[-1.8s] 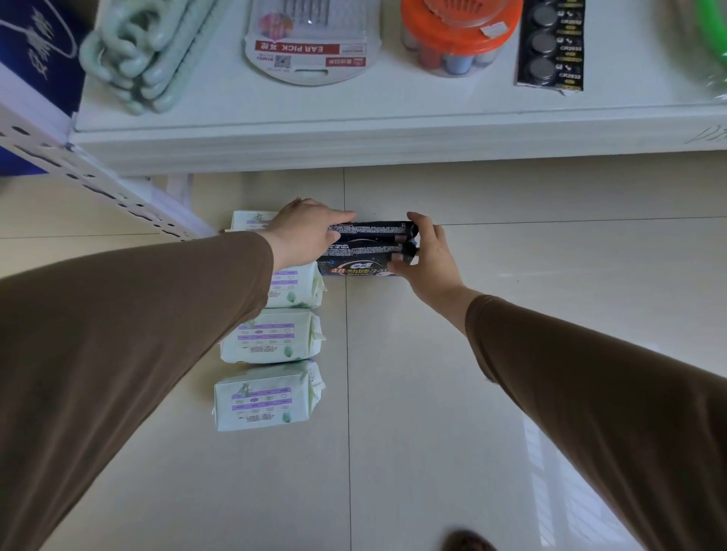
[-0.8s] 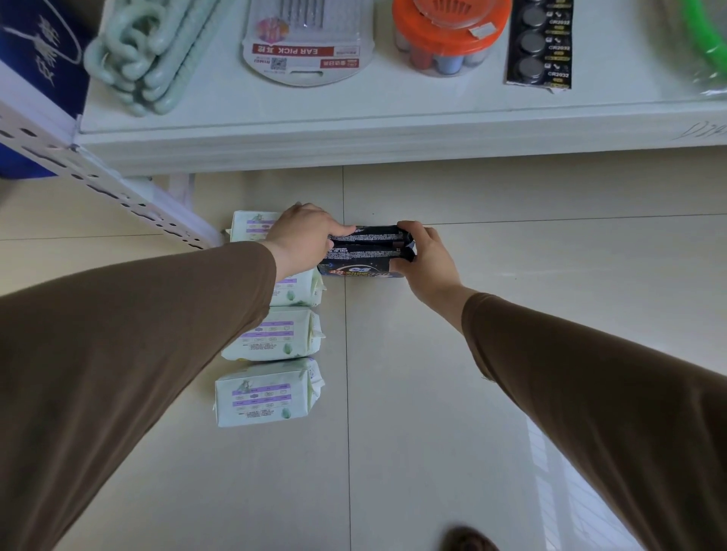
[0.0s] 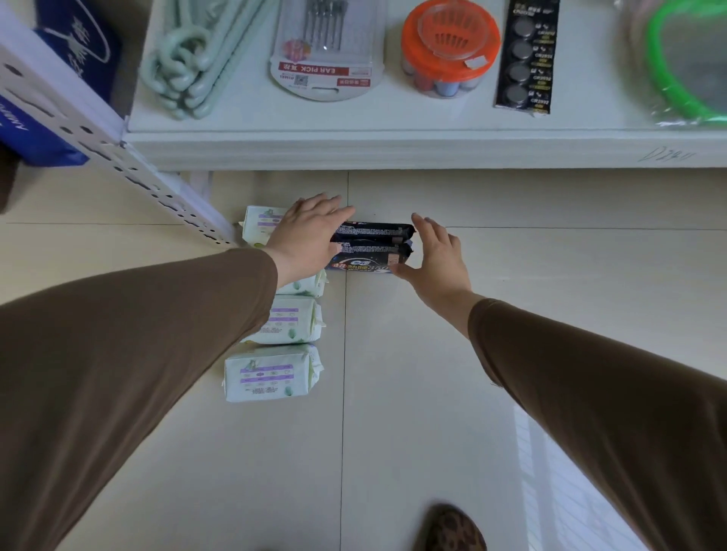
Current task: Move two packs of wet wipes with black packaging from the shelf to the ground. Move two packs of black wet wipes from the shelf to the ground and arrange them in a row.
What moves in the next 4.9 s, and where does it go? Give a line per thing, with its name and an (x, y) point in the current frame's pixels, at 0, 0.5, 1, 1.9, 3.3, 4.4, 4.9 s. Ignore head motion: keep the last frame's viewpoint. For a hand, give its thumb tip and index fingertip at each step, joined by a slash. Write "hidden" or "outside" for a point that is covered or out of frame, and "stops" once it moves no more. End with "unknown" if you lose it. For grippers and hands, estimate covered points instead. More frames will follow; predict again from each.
left hand: (336, 240)/(349, 202) (313, 300)/(319, 167) unknown
right hand: (394, 262)/(418, 213) (467, 319)/(485, 180) unknown

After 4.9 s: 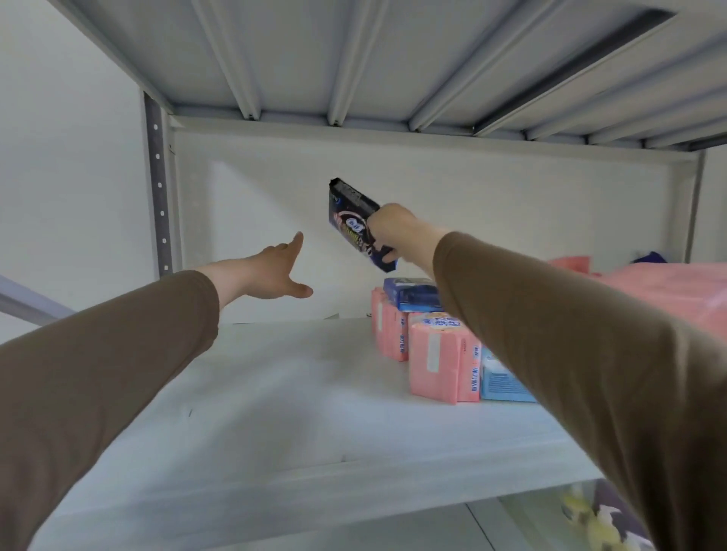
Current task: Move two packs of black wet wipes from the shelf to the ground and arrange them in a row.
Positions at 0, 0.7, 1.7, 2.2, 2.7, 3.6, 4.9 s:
black wet wipes pack: (361, 225) (494, 257) (505, 261) (531, 251) (571, 380) hidden outside
black and blue wet wipes pack: (413, 293) (421, 297) (424, 280) (418, 286) (383, 442) hidden outside
left hand: (313, 290)/(298, 232) (443, 280)/(403, 302) (421, 272)/(419, 260) (427, 261)/(402, 275) (376, 425)/(356, 308) unknown
right hand: (370, 244)/(377, 237) (498, 242)/(499, 250) (512, 269)/(511, 256) (537, 263)/(541, 244) (582, 389)/(571, 350) unknown

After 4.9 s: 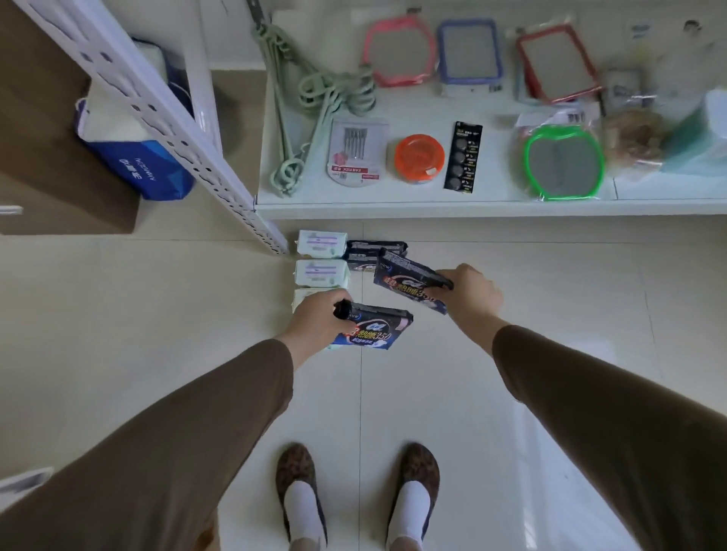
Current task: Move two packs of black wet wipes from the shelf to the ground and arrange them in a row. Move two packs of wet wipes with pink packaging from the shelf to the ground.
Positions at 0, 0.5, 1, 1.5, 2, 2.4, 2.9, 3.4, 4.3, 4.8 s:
black wet wipes pack: (412, 281) (389, 285) (378, 277) stops
black and blue wet wipes pack: (371, 326) (386, 305) (377, 295) stops
left hand: (356, 329)/(353, 313) (363, 305)/(364, 297) (358, 298)/(358, 288) (358, 294)/(354, 282) (357, 293)/(351, 283) (359, 296)/(353, 281) (350, 304)/(347, 280) (331, 132)/outside unknown
right hand: (431, 288)/(435, 291) (417, 286)/(409, 281) (401, 277)/(398, 273) (399, 274)/(398, 267) (401, 277)/(396, 268) (401, 278)/(400, 268) (414, 304)/(408, 283) (556, 173)/(528, 69) unknown

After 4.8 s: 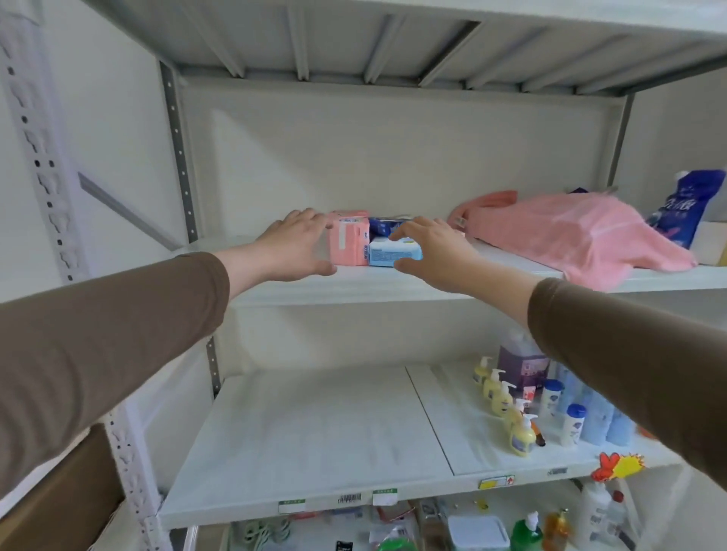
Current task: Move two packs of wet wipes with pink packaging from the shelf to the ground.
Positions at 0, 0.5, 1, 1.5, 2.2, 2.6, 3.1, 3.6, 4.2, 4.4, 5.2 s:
pink wet wipes pack: (349, 240) (349, 240) (343, 241) (305, 239) (282, 238) (274, 238) (271, 275) (237, 457) outside outside outside
pink wet wipes pack: (347, 224) (347, 224) (347, 224) (340, 240) (334, 241) (339, 217) (348, 242) (356, 378) outside outside outside
left hand: (337, 266)/(332, 221) (360, 228)/(345, 206) (362, 228)/(344, 217) (300, 232)/(298, 221) (283, 242)/(277, 218) (277, 239)/(270, 213) (273, 275)/(263, 237) (237, 451)/(238, 391) outside outside outside
right hand: (397, 260)/(393, 236) (381, 216)/(381, 201) (363, 208)/(359, 199) (356, 225)/(344, 209) (331, 232)/(334, 208) (333, 213)/(344, 190) (350, 247)/(364, 216) (351, 403)/(366, 359) outside outside outside

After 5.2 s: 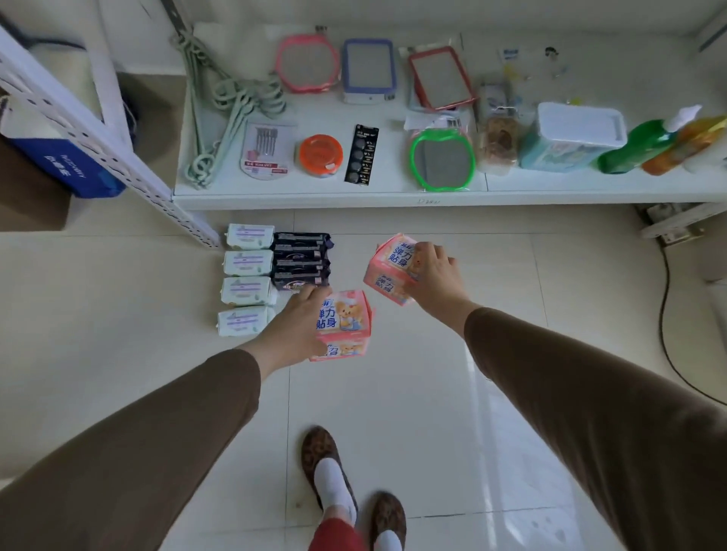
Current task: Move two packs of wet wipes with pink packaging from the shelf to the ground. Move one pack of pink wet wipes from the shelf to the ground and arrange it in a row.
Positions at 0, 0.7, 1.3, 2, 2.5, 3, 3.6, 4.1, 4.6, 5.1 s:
pink wet wipes pack: (340, 325) (362, 280) (355, 271) stops
pink wet wipes pack: (395, 268) (363, 242) (351, 236) stops
left hand: (322, 345)/(331, 287) (352, 297)/(355, 265) (348, 287)/(347, 255) (345, 285)/(340, 257) (340, 287)/(330, 250) (294, 222)/(270, 144) unknown
right hand: (406, 281)/(418, 249) (372, 254)/(368, 229) (360, 250)/(353, 225) (360, 251)/(352, 229) (373, 256)/(361, 234) (370, 199)/(336, 157) unknown

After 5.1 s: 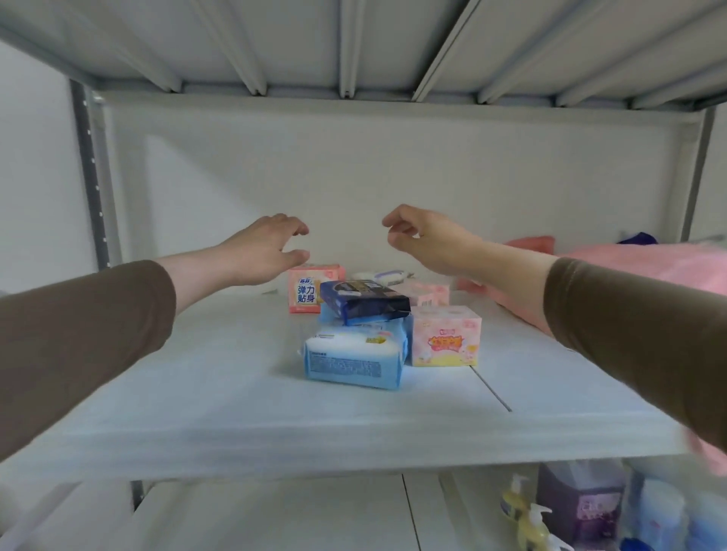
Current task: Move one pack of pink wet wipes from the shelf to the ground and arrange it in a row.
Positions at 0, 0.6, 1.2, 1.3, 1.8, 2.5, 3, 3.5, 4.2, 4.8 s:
pink wet wipes pack: (315, 289) (315, 289) (305, 262) (300, 252) (259, 268) outside outside outside outside outside
left hand: (306, 252)/(305, 231) (305, 265)/(298, 242) (276, 281)/(261, 228) (269, 277)/(251, 220) (197, 322)/(194, 241) outside outside outside outside outside
right hand: (390, 232)/(385, 226) (326, 270)/(324, 246) (304, 266)/(300, 239) (300, 257)/(296, 228) (253, 272)/(261, 226) outside outside outside outside outside

